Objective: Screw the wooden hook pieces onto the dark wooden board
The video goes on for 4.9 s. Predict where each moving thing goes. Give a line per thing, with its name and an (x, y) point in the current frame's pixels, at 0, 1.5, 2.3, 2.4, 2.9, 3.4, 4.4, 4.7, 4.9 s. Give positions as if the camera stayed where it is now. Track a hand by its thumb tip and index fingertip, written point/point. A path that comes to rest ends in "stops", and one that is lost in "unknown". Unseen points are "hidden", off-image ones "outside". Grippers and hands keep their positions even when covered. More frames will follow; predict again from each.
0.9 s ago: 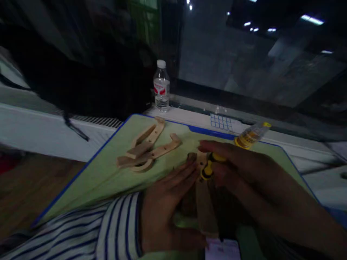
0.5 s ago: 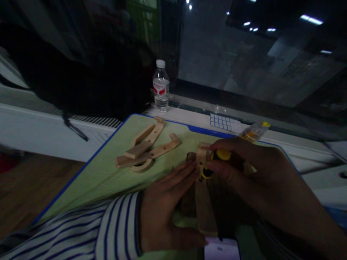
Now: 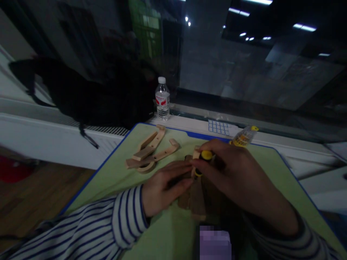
left hand: (190, 182)/(197, 169) (203, 176)/(200, 170) (201, 176)/(201, 176) (201, 176)/(201, 177) (200, 176)/(203, 180) (201, 177)/(206, 181) (200, 174)/(205, 173) (200, 174)/(203, 175) (200, 174)/(203, 176)
right hand: (196, 164)/(199, 159) (203, 161)/(201, 156) (201, 161)/(196, 154) (201, 161)/(196, 154) (198, 162)/(199, 156) (201, 167)/(196, 151) (208, 164)/(197, 151) (206, 163)/(197, 153) (205, 162)/(197, 155)

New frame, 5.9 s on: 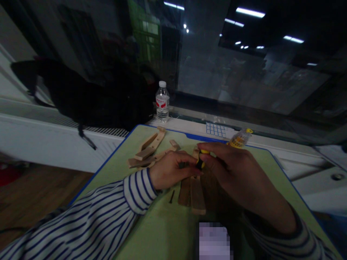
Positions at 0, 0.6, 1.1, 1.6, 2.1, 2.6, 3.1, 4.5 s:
left hand: (201, 172)/(201, 171) (200, 172)/(203, 174) (205, 174)/(202, 165) (205, 172)/(199, 170) (204, 172)/(199, 170) (198, 175)/(201, 171) (193, 184)/(204, 170) (189, 177)/(196, 165)
right hand: (206, 158)/(196, 149) (204, 157)/(199, 150) (203, 157)/(201, 149) (210, 159)/(199, 144) (208, 159)/(196, 150) (206, 158)/(196, 149) (206, 160)/(197, 153) (208, 165)/(196, 156)

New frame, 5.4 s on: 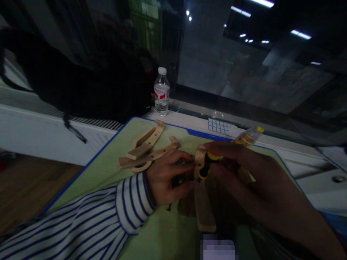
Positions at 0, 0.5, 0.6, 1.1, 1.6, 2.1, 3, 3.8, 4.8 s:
yellow and black screwdriver: (208, 164) (209, 166) (211, 167) (210, 165) (211, 171) (216, 170) (215, 176) (210, 165) (211, 163)
left hand: (193, 183)/(200, 170) (197, 188)/(199, 170) (196, 188)/(199, 171) (195, 186)/(199, 170) (193, 185)/(200, 168) (194, 181)/(198, 168) (193, 182)/(199, 169) (206, 179)/(202, 169) (209, 179)/(202, 178)
right hand: (218, 173)/(207, 154) (216, 171)/(208, 153) (216, 172)/(209, 157) (210, 168)/(206, 153) (220, 173)/(203, 156) (216, 168)/(215, 157) (218, 175)/(200, 154) (213, 172)/(203, 149) (210, 168)/(209, 157)

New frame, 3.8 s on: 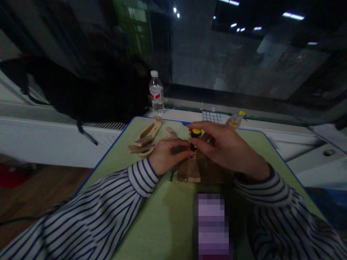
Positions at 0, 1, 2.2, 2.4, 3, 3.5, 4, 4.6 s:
left hand: (194, 153)/(192, 148) (196, 152)/(192, 154) (197, 153)/(193, 155) (200, 154)/(192, 155) (200, 151)/(194, 154) (196, 152)/(196, 155) (198, 151)/(193, 152) (194, 152)/(201, 151)
right hand: (193, 141)/(186, 128) (190, 139)/(191, 134) (196, 138)/(194, 132) (196, 138)/(196, 131) (199, 136)/(189, 130) (194, 139)/(194, 134) (198, 141)/(186, 126) (195, 141)/(194, 135)

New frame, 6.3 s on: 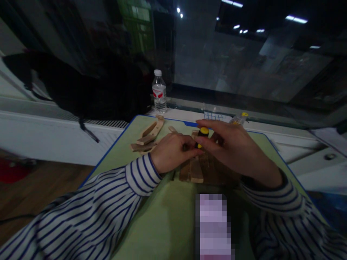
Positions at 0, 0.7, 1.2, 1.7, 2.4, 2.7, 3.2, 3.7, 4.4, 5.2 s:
right hand: (199, 140)/(195, 125) (199, 139)/(197, 133) (198, 142)/(193, 129) (200, 138)/(195, 128) (199, 139)/(200, 133) (198, 141)/(195, 129) (200, 138)/(197, 131) (199, 140)/(199, 134) (204, 142)/(193, 131) (198, 141)/(201, 136)

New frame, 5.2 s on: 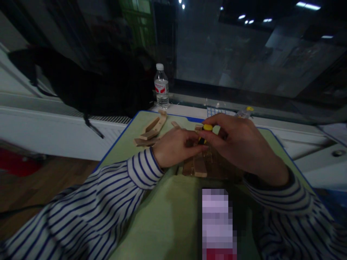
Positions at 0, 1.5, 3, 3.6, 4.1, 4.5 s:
right hand: (201, 134)/(204, 129) (202, 132)/(201, 119) (206, 133)/(193, 120) (199, 134)/(197, 128) (201, 135)/(196, 120) (203, 131)/(196, 121)

